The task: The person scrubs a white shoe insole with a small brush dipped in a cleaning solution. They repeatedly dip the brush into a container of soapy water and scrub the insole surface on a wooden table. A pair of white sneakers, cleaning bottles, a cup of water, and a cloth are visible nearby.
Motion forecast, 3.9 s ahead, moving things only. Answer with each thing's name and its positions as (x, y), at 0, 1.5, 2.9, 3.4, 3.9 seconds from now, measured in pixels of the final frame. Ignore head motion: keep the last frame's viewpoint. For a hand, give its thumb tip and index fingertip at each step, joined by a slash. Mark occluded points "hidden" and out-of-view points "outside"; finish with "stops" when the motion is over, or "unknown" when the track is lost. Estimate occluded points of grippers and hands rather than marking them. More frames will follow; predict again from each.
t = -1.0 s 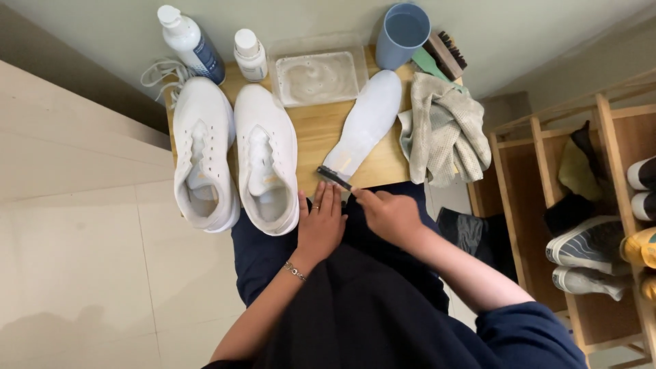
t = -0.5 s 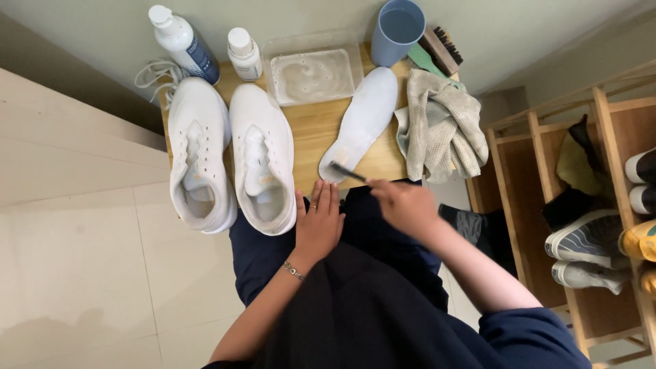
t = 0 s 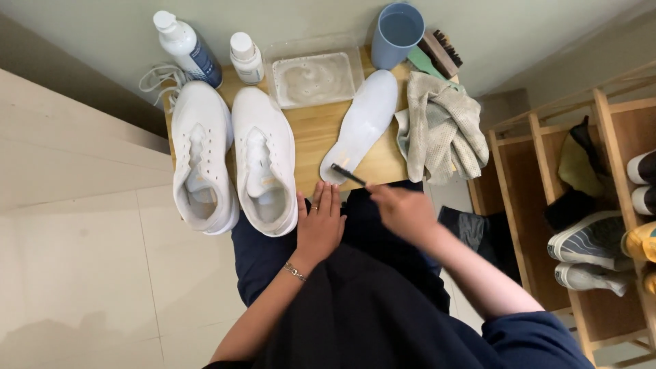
small black brush: (355, 178) (370, 99) (306, 89) (325, 84) (305, 89)
right hand: (375, 197)/(373, 193) (386, 125)/(382, 114) (326, 88)/(316, 88) (342, 90)/(332, 84) (327, 80)/(313, 83)

